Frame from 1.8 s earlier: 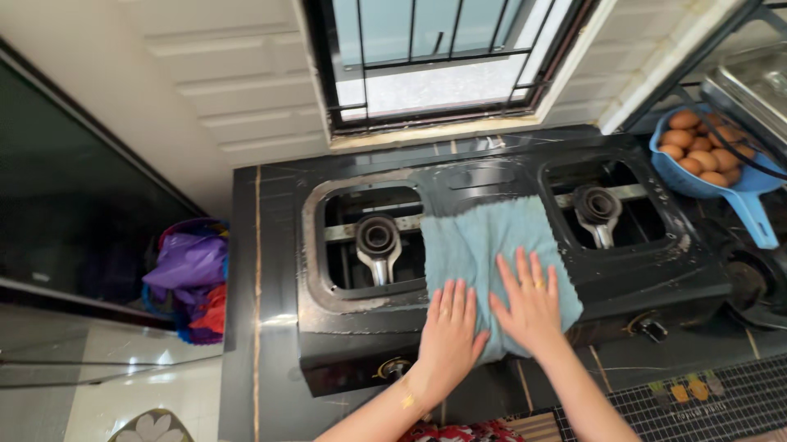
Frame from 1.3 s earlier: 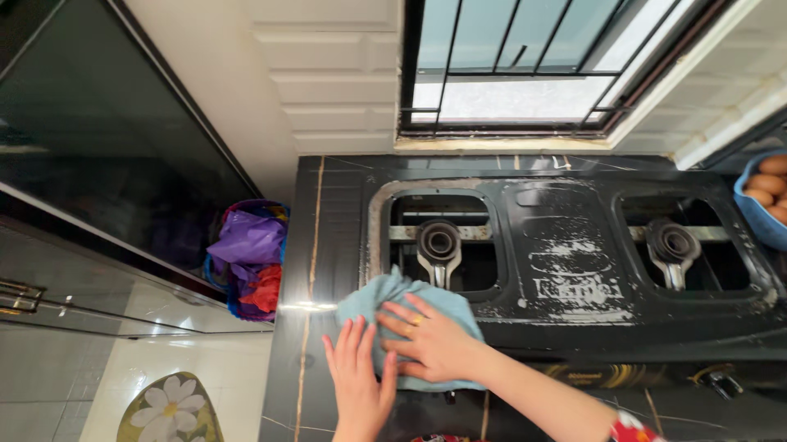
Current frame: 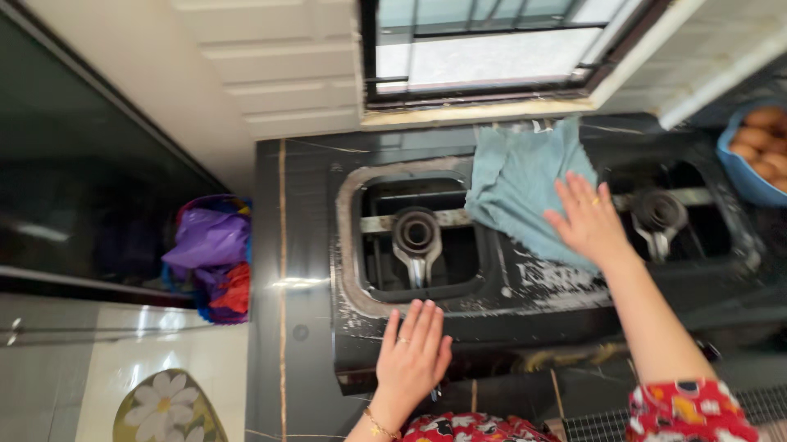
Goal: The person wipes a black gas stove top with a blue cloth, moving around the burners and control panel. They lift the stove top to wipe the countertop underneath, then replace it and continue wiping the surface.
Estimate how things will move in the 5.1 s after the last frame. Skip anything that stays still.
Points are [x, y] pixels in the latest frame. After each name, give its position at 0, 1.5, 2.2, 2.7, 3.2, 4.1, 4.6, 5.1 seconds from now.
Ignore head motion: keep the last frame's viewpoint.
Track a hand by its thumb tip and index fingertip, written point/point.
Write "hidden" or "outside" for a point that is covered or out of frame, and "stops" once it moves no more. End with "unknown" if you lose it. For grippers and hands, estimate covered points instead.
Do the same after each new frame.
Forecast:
blue cloth: [529, 190] [725, 294] [644, 161] [572, 168] [689, 174] [549, 283] [369, 312] [348, 300]
left hand: [445, 337]/[436, 309] [682, 330]/[675, 296] [684, 322]/[663, 283] [676, 325]/[657, 289] [697, 317]/[674, 281] [523, 345]/[516, 317] [385, 374]/[362, 351] [396, 387]/[371, 358]
right hand: [549, 216]/[562, 181] [739, 316]/[768, 286] [647, 145]/[653, 145] [543, 165]/[551, 162] [688, 171]/[691, 143] [515, 347]/[514, 298] [379, 368]/[353, 343] [352, 347]/[370, 320]

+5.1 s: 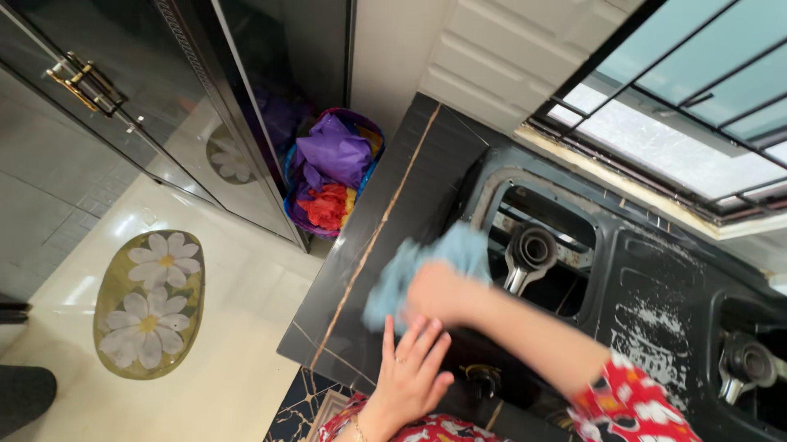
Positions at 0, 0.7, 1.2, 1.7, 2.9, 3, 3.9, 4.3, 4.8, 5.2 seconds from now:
blue cloth: [424, 273] [429, 262] [516, 167] [646, 253] [568, 389] [604, 414] outside outside [740, 306] [627, 258]
left hand: [452, 373]/[446, 335] [448, 358]/[449, 334] [445, 358]/[444, 337] [440, 347]/[442, 327] [487, 374]/[494, 355] [497, 384]/[509, 366] outside outside outside/[681, 441] unknown
right hand: [408, 314]/[432, 301] [424, 303]/[440, 292] [519, 167]/[536, 189] [632, 255]/[662, 257] [556, 417]/[598, 407] [594, 436]/[633, 438] outside [773, 423]/[778, 409] [709, 262]/[700, 265] [629, 238]/[620, 226]

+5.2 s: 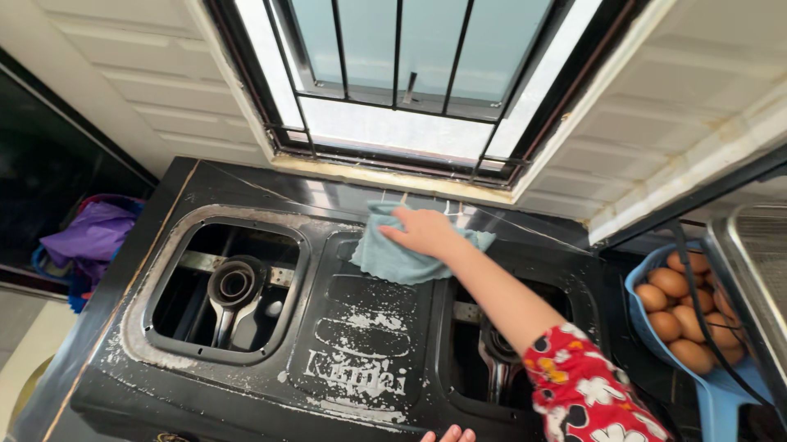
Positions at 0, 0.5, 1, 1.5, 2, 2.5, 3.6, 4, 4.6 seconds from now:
blue cloth: [406, 248] [577, 288] outside outside outside outside outside outside outside
right hand: [387, 229]/[398, 218] [589, 283]/[607, 261] outside outside outside outside [457, 417]/[467, 379] [462, 440]/[488, 412] outside

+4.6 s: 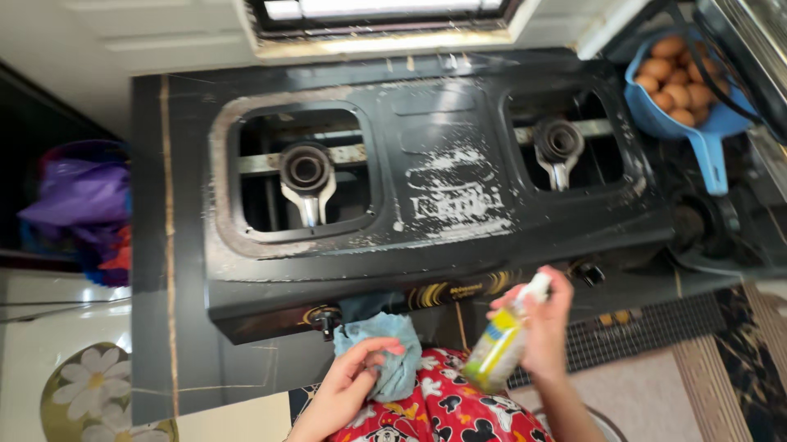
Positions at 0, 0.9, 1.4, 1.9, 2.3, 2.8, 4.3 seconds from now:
blue cloth: [381, 350] [390, 335] [374, 360] [317, 356] [344, 293] [431, 256] [425, 269]
yellow spray bottle with white nozzle: [504, 338] [548, 334] [579, 284] [569, 243] [561, 294] [481, 343] [201, 369]
left hand: [374, 371]/[395, 341] [404, 364]/[404, 344] [361, 400]/[362, 373] [317, 392]/[318, 372] [387, 318]/[377, 307] [480, 313]/[474, 287] [325, 343]/[281, 358]
right hand: [526, 296]/[548, 268] [542, 310]/[566, 288] [574, 249]/[597, 226] [546, 208]/[559, 181] [571, 286]/[576, 265] [494, 354]/[518, 333] [408, 294]/[402, 265]

